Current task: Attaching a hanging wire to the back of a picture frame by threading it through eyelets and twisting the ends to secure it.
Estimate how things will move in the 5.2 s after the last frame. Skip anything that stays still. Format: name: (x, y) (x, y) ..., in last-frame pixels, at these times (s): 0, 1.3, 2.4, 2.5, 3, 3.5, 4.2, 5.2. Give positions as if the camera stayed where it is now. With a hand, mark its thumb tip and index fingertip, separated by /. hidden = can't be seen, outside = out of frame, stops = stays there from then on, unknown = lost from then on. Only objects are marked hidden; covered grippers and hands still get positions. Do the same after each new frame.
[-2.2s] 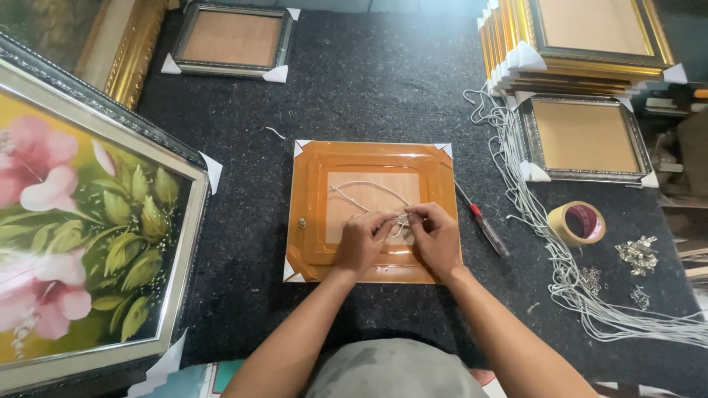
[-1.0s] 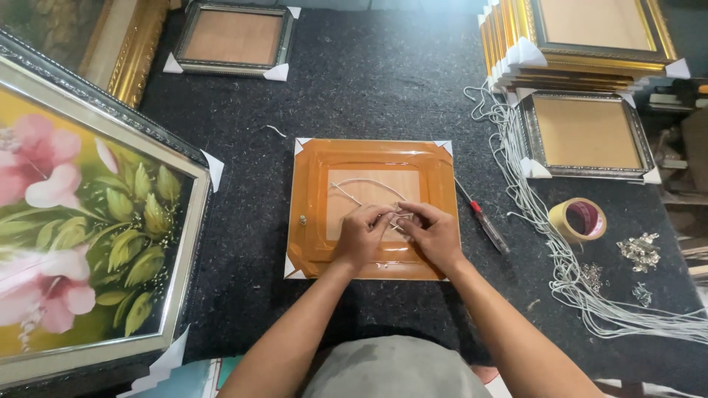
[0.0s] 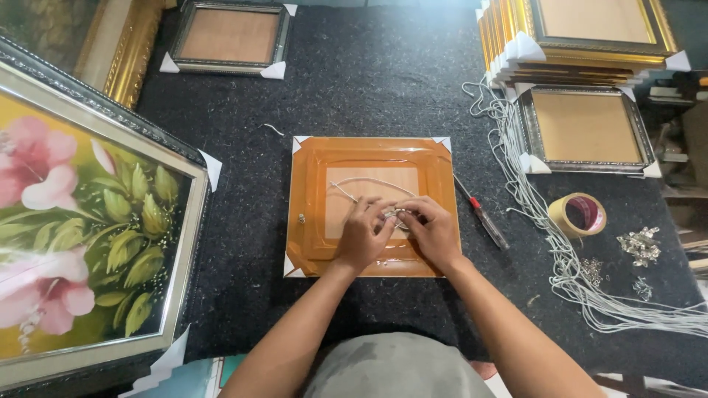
white hanging cord: (373, 186) (374, 186) (390, 171) (385, 177) (378, 217) (377, 221) (386, 230) (381, 225)
left hand: (395, 220)/(398, 205) (397, 221)/(399, 217) (300, 162)/(300, 166) (288, 169)/(288, 171) (286, 216)/(287, 217) (284, 216)/(283, 217) (328, 244)/(324, 243) (292, 225)/(290, 227)
right hand: (397, 214)/(395, 205) (397, 227)/(403, 213) (481, 180)/(478, 194) (482, 186)/(478, 199) (468, 218)/(468, 217) (471, 225)/(469, 226) (464, 211)/(472, 197) (315, 209)/(319, 207)

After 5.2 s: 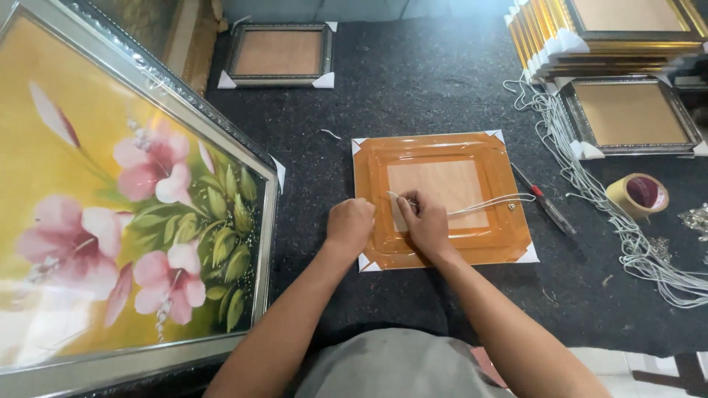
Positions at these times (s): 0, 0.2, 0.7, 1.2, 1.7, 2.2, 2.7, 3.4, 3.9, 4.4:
white hanging cord: (465, 209) (463, 208) (461, 208) (448, 214) stops
right hand: (397, 199)/(398, 198) (393, 201)/(395, 198) (389, 203)/(392, 199) (375, 218)/(386, 220) (374, 221)/(382, 221) (375, 222)/(377, 219) (374, 219)/(379, 217) (372, 219)/(379, 219) (372, 222)/(376, 218) (371, 218)/(374, 216)

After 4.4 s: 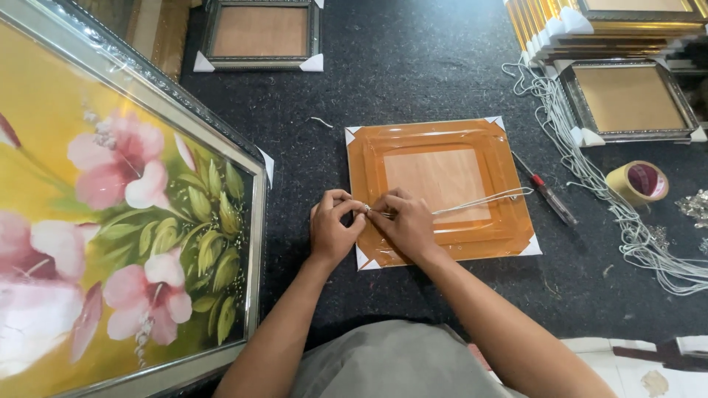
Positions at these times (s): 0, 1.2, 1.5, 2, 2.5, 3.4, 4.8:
white hanging cord: (449, 209) (448, 209) (447, 209) (446, 212) (420, 207) (436, 180) (425, 191)
left hand: (362, 217)/(362, 213) (362, 206)/(361, 206) (360, 213)/(362, 204) (359, 210)/(358, 212) (353, 198)/(359, 202) (439, 175)/(438, 158) (454, 182)/(456, 180)
right hand: (370, 214)/(373, 212) (367, 212)/(373, 210) (365, 212)/(372, 212) (367, 215)/(374, 213) (396, 197)/(403, 214) (450, 181)/(446, 166) (463, 179)/(474, 176)

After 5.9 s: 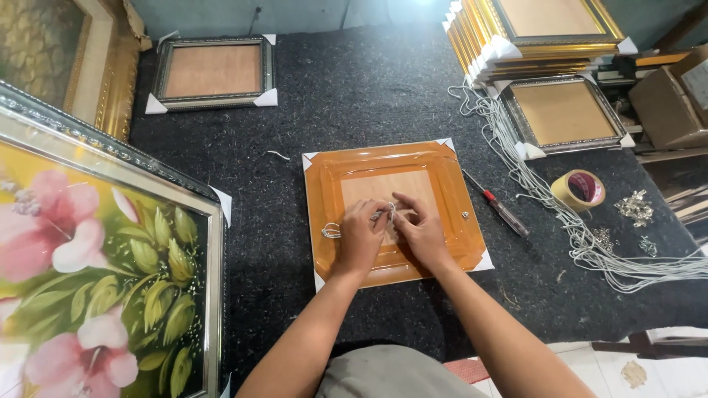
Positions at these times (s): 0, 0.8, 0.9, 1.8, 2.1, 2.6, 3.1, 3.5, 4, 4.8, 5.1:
white hanging cord: (371, 220) (373, 217) (378, 215) (417, 233) (423, 234) (439, 227) (442, 209) (435, 232) (411, 241) stops
left hand: (389, 215)/(391, 213) (340, 256)/(319, 218) (339, 256)/(319, 219) (350, 245)/(324, 219) (349, 245)/(341, 217) (332, 236)/(337, 223) (338, 212)/(337, 208) (533, 178)/(519, 186) (477, 207)/(475, 207) (477, 214)/(475, 211) (477, 215)/(475, 212)
right hand: (392, 215)/(397, 194) (429, 192)/(423, 188) (442, 189)/(435, 183) (524, 187)/(520, 191) (515, 194)/(508, 200) (537, 186)/(526, 192) (539, 181)/(529, 182) (524, 183)/(515, 190) (507, 197)/(497, 196) (495, 219)/(492, 211) (496, 219)/(489, 211)

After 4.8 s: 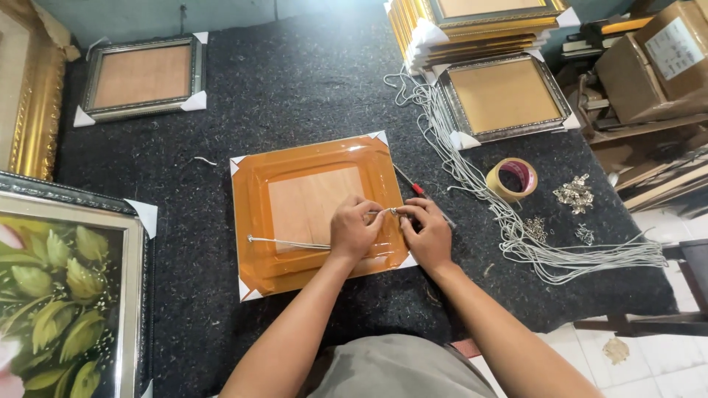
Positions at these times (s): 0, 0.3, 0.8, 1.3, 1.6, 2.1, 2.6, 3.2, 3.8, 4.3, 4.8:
left hand: (384, 215)/(382, 212) (385, 216)/(383, 212) (386, 216)/(381, 213) (384, 214)/(385, 211) (387, 216)/(386, 212) (387, 216)/(382, 205) (388, 217)/(384, 205) (390, 216)/(386, 201) (394, 215)/(386, 204) (398, 222)/(395, 212) (394, 224)/(394, 220)
right hand: (403, 219)/(399, 211) (404, 219)/(395, 212) (404, 218)/(395, 212) (404, 219)/(396, 212) (404, 220)/(395, 212) (404, 220)/(395, 213) (404, 220)/(395, 212) (403, 219)/(396, 210) (396, 223)/(395, 208) (400, 218)/(398, 217) (398, 215)/(399, 226)

